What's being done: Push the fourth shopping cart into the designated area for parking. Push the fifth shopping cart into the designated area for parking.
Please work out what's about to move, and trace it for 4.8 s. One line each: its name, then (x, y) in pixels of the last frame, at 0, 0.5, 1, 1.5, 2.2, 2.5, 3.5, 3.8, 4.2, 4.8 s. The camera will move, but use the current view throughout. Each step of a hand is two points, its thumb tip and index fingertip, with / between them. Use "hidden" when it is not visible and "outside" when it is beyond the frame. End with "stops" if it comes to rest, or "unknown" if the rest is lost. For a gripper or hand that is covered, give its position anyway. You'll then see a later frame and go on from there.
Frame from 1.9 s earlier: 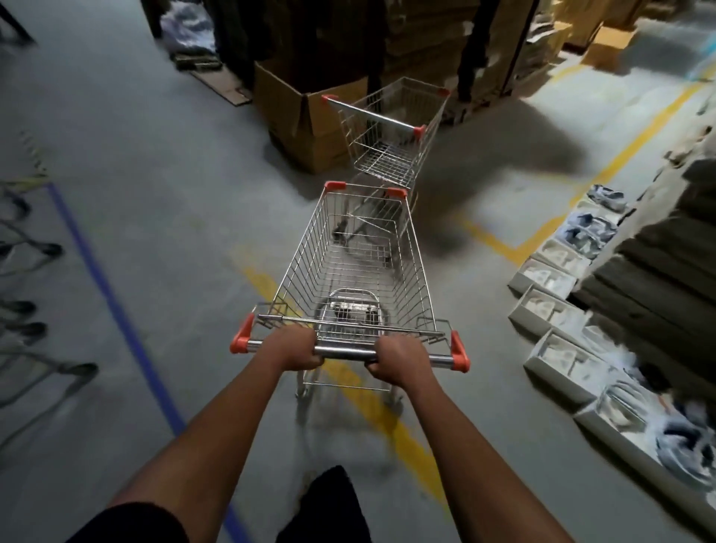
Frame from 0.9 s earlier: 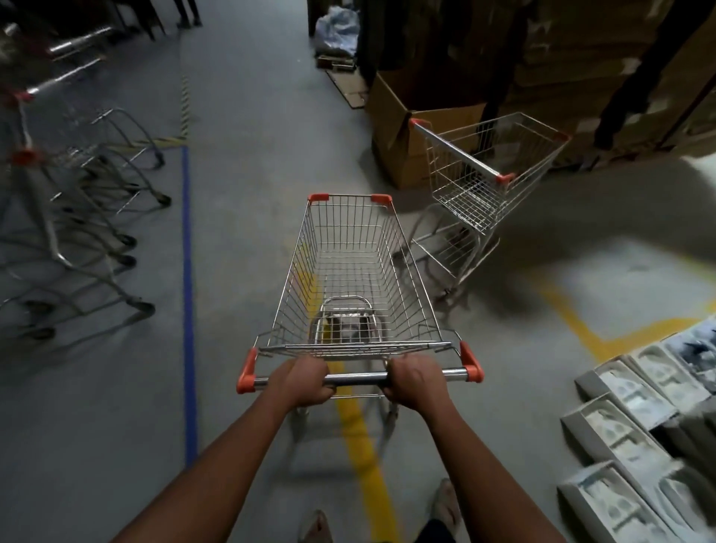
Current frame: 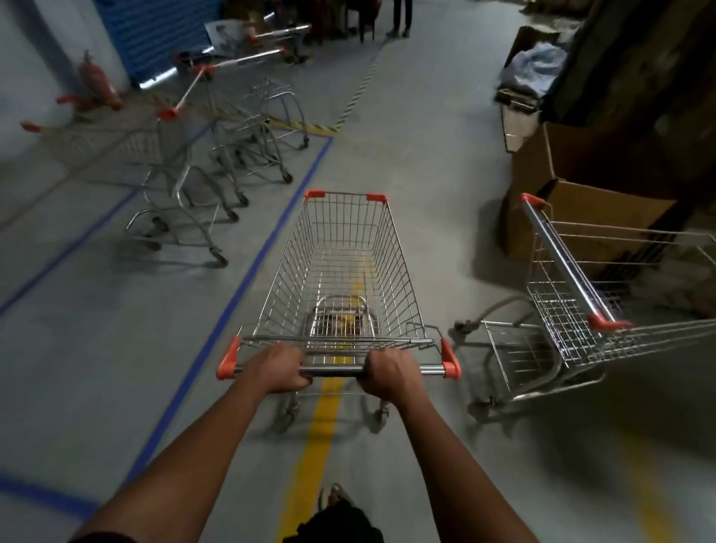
wire shopping cart with orange corners: (341, 286) (348, 253) (355, 269) (293, 241) (165, 184) (118, 161) (70, 143) (141, 235) stops
left hand: (305, 379)/(298, 378) (337, 347)/(329, 345) (379, 362)/(365, 368) (331, 311)/(316, 317) (205, 240)/(195, 247) (148, 213)/(139, 213) (116, 173)/(111, 169) (159, 170)/(157, 168) (270, 174)/(272, 171) (401, 218)/(403, 214)
right hand: (361, 369)/(378, 373) (380, 331)/(395, 330) (412, 333)/(419, 325) (357, 279)/(361, 272) (226, 210)/(236, 209) (176, 186)/(180, 185) (145, 158)/(136, 154) (185, 162)/(185, 161) (303, 177)/(305, 173) (421, 242)/(424, 243)

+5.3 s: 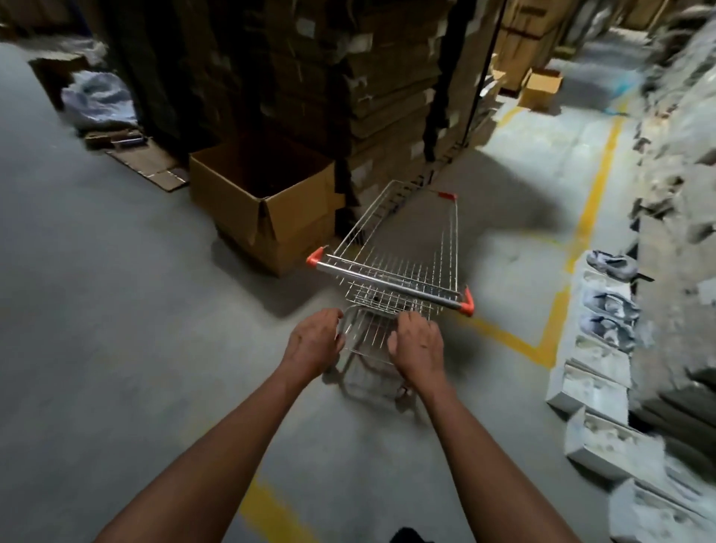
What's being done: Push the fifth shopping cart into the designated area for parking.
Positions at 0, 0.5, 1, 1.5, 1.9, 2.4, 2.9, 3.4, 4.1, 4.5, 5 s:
wire shopping cart with one orange front corner: (397, 269) (399, 264) (399, 256) (400, 257) (383, 269) (373, 311) (385, 392) (412, 467) outside outside outside
left hand: (345, 332)/(342, 316) (366, 284)/(371, 272) (375, 273)/(370, 274) (398, 291)/(392, 291) (426, 317)/(414, 312) (498, 348)/(482, 355) (549, 374)/(539, 386) (559, 402)/(564, 412) (571, 454)/(574, 481) outside outside
right hand: (397, 334)/(400, 329) (410, 299)/(409, 285) (414, 284)/(418, 286) (438, 296)/(444, 292) (461, 307)/(466, 299) (505, 314)/(491, 303) (515, 324)/(504, 320) (503, 358)/(491, 356) (502, 426)/(485, 427) outside outside

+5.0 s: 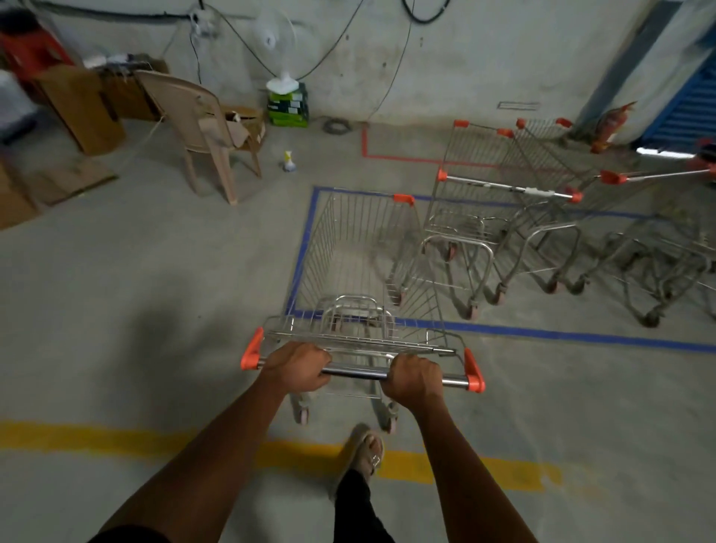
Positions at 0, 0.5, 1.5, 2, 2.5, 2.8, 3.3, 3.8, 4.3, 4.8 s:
wire shopping cart with one orange front corner: (364, 286) (367, 210) (353, 150) (356, 149) (353, 156) (351, 159) (345, 161) (344, 161) (344, 165) (345, 167)
left hand: (326, 373)/(318, 365) (336, 256)/(331, 254) (321, 164)/(312, 166) (312, 163)/(306, 166) (316, 171)/(304, 175) (306, 177)/(301, 179) (298, 181)/(293, 183) (301, 180)/(296, 181) (300, 182)/(294, 185) (300, 186)/(294, 189)
right hand: (387, 372)/(399, 370) (386, 257)/(393, 257) (360, 168)/(366, 169) (373, 168)/(383, 157) (375, 176)/(387, 164) (372, 179)/(388, 186) (367, 181)/(382, 188) (373, 180)/(384, 184) (378, 184)/(383, 188) (381, 187)/(385, 192)

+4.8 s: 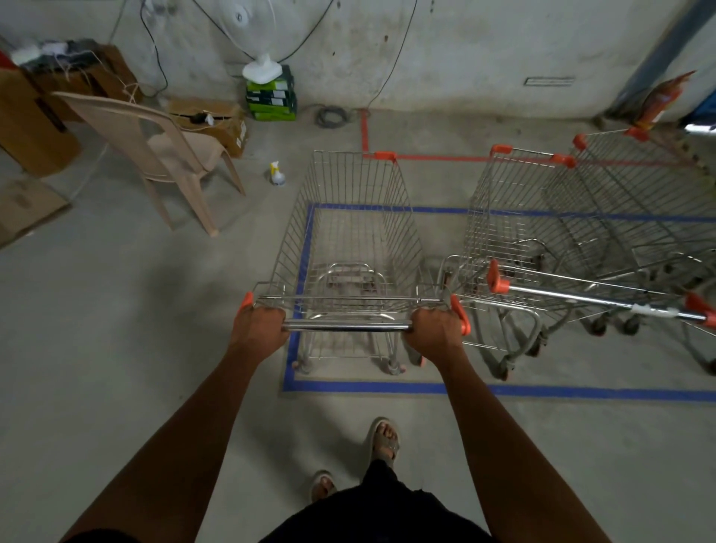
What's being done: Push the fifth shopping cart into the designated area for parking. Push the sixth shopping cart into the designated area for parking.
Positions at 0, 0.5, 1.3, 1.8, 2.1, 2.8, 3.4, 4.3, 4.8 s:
wire shopping cart with orange corners: (548, 246) (548, 246) (548, 246) (548, 246) (548, 246) (525, 250) (519, 250) (503, 254) (493, 255)
wire shopping cart with one orange front corner: (350, 252) (347, 257) (346, 261) (353, 268) (370, 270) (277, 254) stops
left hand: (285, 325)/(277, 326) (283, 332)/(273, 331) (282, 336)/(272, 334) (340, 345)/(329, 319) (446, 341)/(440, 319) (544, 312)/(543, 285) (544, 297)/(529, 296) (547, 317)/(529, 315) (536, 321)/(521, 321)
right hand: (412, 324)/(419, 330) (412, 337)/(418, 343) (408, 337)/(415, 341) (417, 347)/(429, 323) (462, 345)/(472, 312) (658, 327)/(657, 296) (629, 310)/(642, 311) (635, 316)/(640, 315) (620, 322)/(627, 320)

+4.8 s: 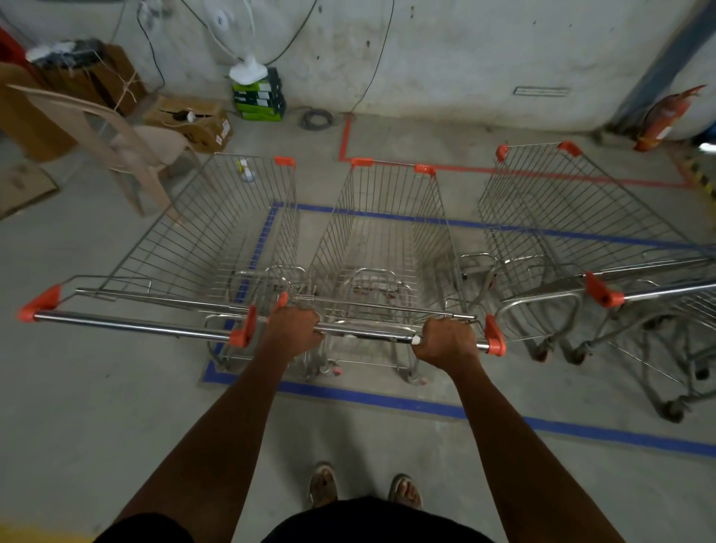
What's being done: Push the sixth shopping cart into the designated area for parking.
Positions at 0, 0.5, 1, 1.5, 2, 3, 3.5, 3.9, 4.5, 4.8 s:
wire shopping cart with orange corners: (576, 235) (576, 235) (576, 235) (576, 235) (576, 235) (576, 235) (576, 232) (565, 235) (559, 243) (550, 257)
left hand: (323, 329)/(316, 328) (322, 338)/(312, 336) (312, 348)/(307, 347) (313, 348)/(308, 341) (344, 362)/(323, 339) (661, 353)/(660, 339) (692, 312)/(685, 279) (659, 301)/(637, 290) (618, 307)/(597, 300) (591, 322)/(571, 314)
right hand: (417, 340)/(432, 339) (418, 349)/(433, 352) (412, 359)/(428, 355) (408, 355)/(427, 356) (396, 367)/(418, 349) (707, 380)/(701, 352) outside outside (702, 304)/(710, 300) (685, 326)/(695, 324)

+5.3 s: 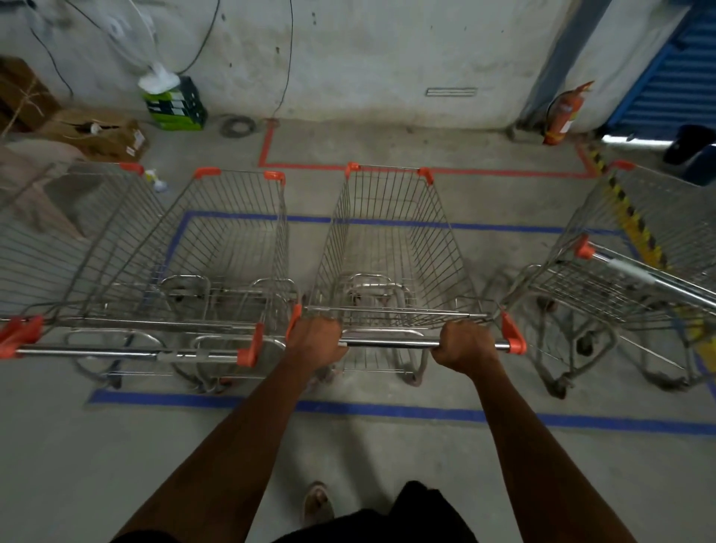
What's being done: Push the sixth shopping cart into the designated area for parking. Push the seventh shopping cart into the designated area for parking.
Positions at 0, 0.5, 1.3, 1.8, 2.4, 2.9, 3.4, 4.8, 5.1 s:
wire shopping cart with orange corners: (389, 271) (388, 276) (383, 279) (375, 279) (380, 282) (365, 279) stops
wire shopping cart with white handle label: (626, 269) (626, 269) (626, 269) (626, 269) (626, 269) (626, 269) (626, 269) (546, 272) (529, 277)
left hand: (346, 344)/(333, 339) (343, 358)/(331, 350) (331, 365)/(320, 357) (325, 365)/(312, 360) (375, 376)/(353, 345) (569, 346)/(557, 332) (674, 321)/(664, 293) (641, 337)/(621, 325) (628, 355)/(609, 345)
right hand: (435, 344)/(449, 342) (436, 358)/(450, 360) (423, 366)/(438, 368) (415, 365)/(431, 370) (411, 370)/(432, 366) (599, 363)/(592, 346) outside outside (709, 361)/(710, 357)

